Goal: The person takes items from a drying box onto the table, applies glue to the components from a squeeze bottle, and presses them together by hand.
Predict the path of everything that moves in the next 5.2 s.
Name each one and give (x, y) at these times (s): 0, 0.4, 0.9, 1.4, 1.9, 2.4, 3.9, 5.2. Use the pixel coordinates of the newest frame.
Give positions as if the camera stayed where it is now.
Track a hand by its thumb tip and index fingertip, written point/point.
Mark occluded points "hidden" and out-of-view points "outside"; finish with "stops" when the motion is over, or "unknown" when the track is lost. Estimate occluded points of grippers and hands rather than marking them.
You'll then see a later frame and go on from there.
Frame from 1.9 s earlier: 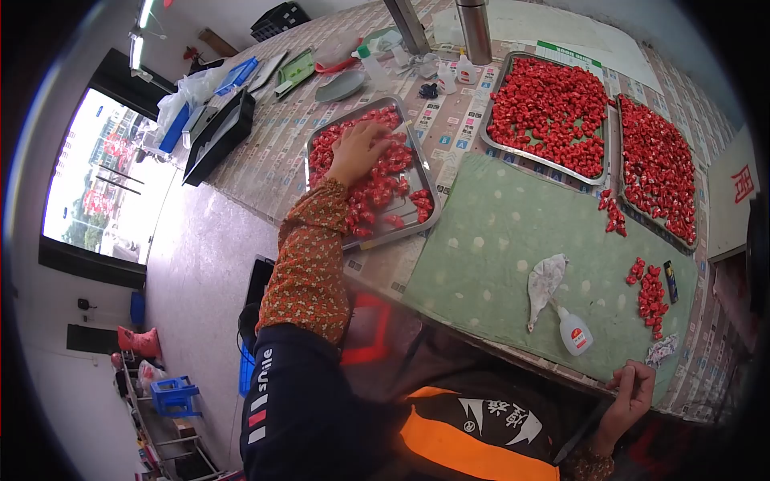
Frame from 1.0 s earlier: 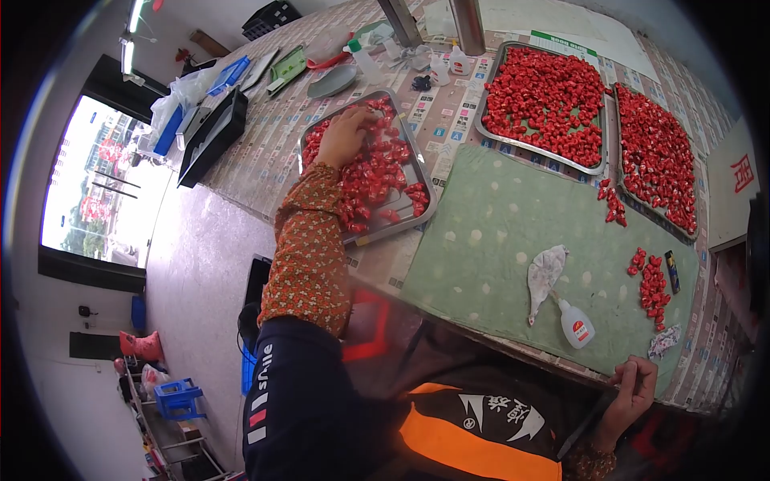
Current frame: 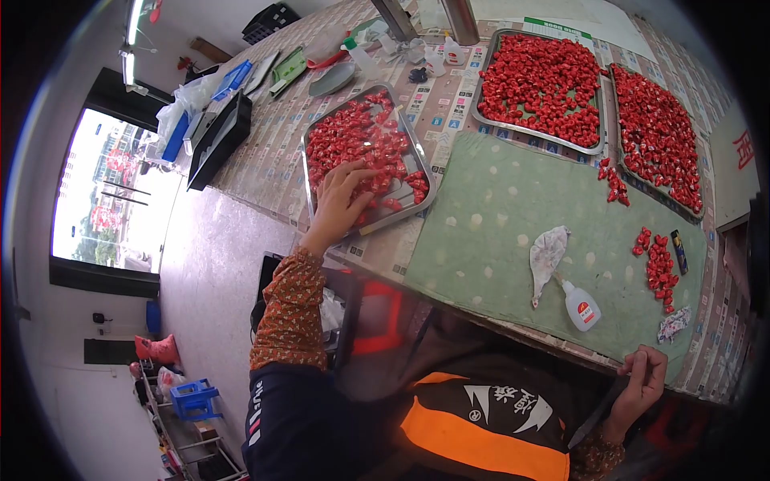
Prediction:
left hand: (365, 191)/(371, 174) (353, 180)/(359, 171) (391, 195)/(398, 189) (442, 234)/(452, 227) (521, 298)/(534, 296) (527, 306)/(534, 298) (493, 311)/(507, 292) (517, 306)/(538, 297)

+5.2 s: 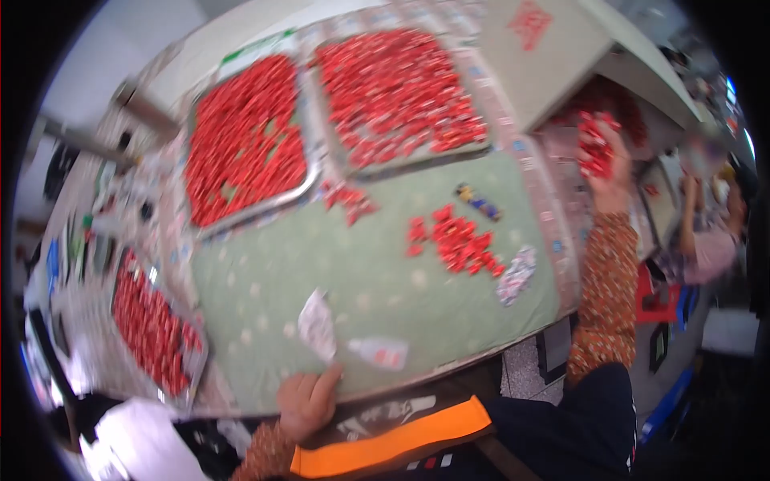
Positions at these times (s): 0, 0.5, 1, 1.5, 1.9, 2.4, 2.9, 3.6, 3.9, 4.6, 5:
large handful of red plastic pieces: (596, 146) (394, 244) (291, 263) (307, 267) stops
handful of red plastic pieces: hidden hidden hidden hidden hidden (390, 78) (403, 70) (578, 133) hidden hidden hidden
right hand: (603, 126)/(598, 115) (354, 259)/(352, 241) (283, 284)/(266, 266) (298, 245)/(295, 250) (390, 109)/(409, 57) (364, 110)/(368, 75) (391, 78)/(390, 69) (577, 110)/(581, 110) (552, 82)/(556, 75) (496, 92)/(497, 103) (304, 68)/(317, 28)

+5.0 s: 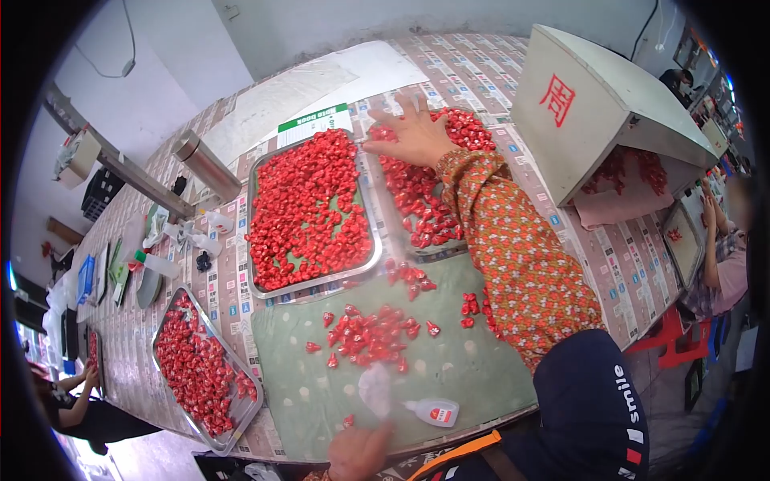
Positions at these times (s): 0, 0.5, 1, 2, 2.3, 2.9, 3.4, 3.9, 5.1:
white glue squeeze bottle: (436, 412) (436, 412) (436, 412) (436, 412) (436, 412) (436, 412) (436, 412) (434, 410) (458, 406)
handful of red plastic pieces: hidden (417, 148) (457, 130) hidden hidden hidden hidden hidden hidden
left hand: (380, 436)/(390, 424) (376, 439)/(389, 424) (377, 439)/(390, 425) (375, 431)/(368, 422) (376, 434)/(371, 424) (379, 433)/(389, 424) (369, 441)/(378, 432) (343, 440)/(347, 433) (375, 429)/(376, 420)
right hand: (368, 152)/(376, 112) (405, 167)/(409, 142) (444, 143)/(444, 130) (603, 131)/(610, 123) (630, 163)/(621, 159) (611, 320)/(608, 343) (541, 300)/(546, 299) (451, 433)/(448, 419) (450, 427)/(441, 409)

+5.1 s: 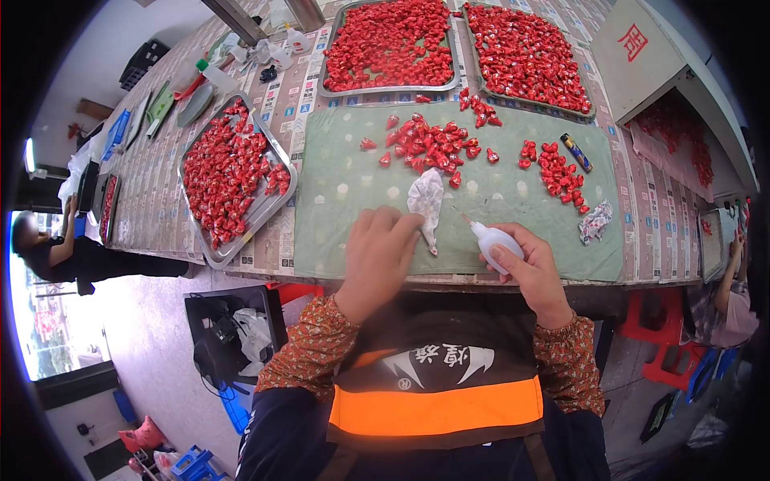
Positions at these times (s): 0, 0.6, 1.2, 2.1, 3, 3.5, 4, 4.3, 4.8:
white glue squeeze bottle: (498, 247) (494, 250) (499, 252) (505, 266) (497, 275) (521, 271) (505, 277) (503, 276) (487, 282)
stained white wiping rag: (426, 202) (426, 207) (435, 209) (456, 240) (448, 260) (408, 235) (462, 264) (459, 263) (445, 272)
left hand: (413, 235)/(419, 222) (417, 215)/(407, 191) (433, 208)/(428, 192) (455, 221)/(470, 210) (445, 252)/(450, 234) (405, 208)/(399, 188) (456, 239)/(457, 215) (451, 241)/(453, 215) (452, 254)/(452, 226)
right hand: (495, 249)/(488, 232) (488, 254)/(485, 240) (494, 259)/(493, 238) (502, 275)/(499, 253) (491, 288)/(498, 258) (517, 281)/(522, 250) (500, 285)/(513, 258) (502, 282)/(516, 259) (502, 288)/(504, 270)

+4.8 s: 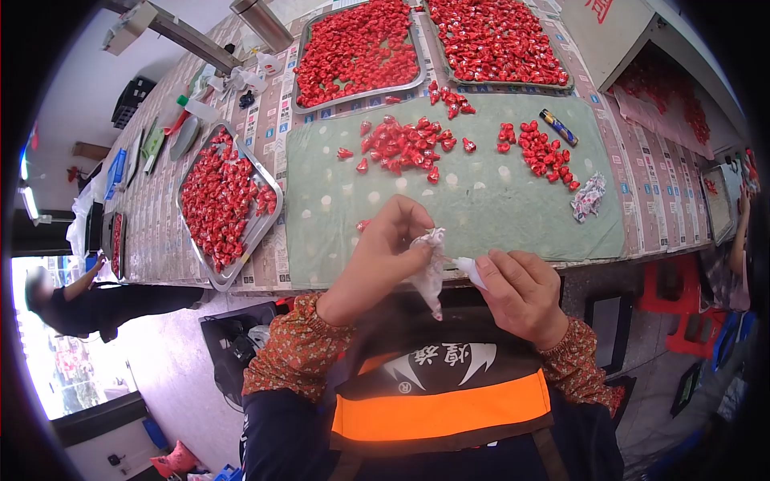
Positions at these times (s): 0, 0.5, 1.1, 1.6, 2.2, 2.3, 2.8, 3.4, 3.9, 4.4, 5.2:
white glue squeeze bottle: (476, 274) (503, 274) (508, 266) (509, 265) (513, 267) (511, 269) (502, 272) (513, 269) (522, 265) stops
stained white wiping rag: (428, 269) (378, 241) (434, 238) (452, 217) stops
red cone-shaped plastic piece: (362, 225) (362, 225) (362, 225) (362, 225) (362, 225) (362, 225) (371, 228) (428, 239) hidden hidden hidden
left hand: (428, 251)/(425, 223) (377, 217)/(369, 200) (426, 212)/(428, 201) (435, 237)/(443, 223) (351, 233)/(343, 215) (357, 237)/(350, 218) (371, 235)/(367, 223) (415, 234)/(428, 226) (416, 168)/(426, 151) (473, 145)/(467, 137) (439, 113)/(436, 101)
right hand: (488, 279)/(483, 261) (497, 280)/(505, 255) (520, 254)/(501, 244) (514, 261)/(504, 244) (510, 270)/(505, 244) (506, 274)/(503, 246) (497, 278)/(493, 251) (511, 272)/(504, 248) (518, 270)/(513, 245) (525, 270)/(522, 245) (520, 264)/(517, 242)

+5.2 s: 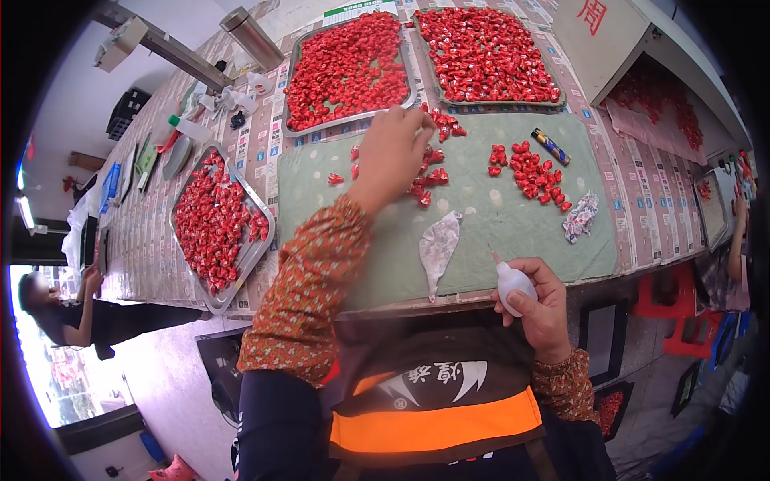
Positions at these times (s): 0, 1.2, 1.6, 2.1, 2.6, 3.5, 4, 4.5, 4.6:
white glue squeeze bottle: (516, 289) (523, 283) (518, 290) (507, 299) (497, 310) (494, 330) (488, 337) stops
left hand: (429, 138)/(426, 126) (421, 137)/(433, 142) (428, 242)/(438, 242) (412, 280)/(425, 280) (419, 300)/(419, 289) (409, 288)/(430, 291) (415, 293)/(433, 295) unknown
right hand: (511, 292)/(508, 268) (518, 288)/(515, 263) (512, 297)/(509, 269) (504, 304)/(500, 278) (488, 322)/(488, 290) (474, 343)/(483, 311) (466, 347)/(478, 320) stops

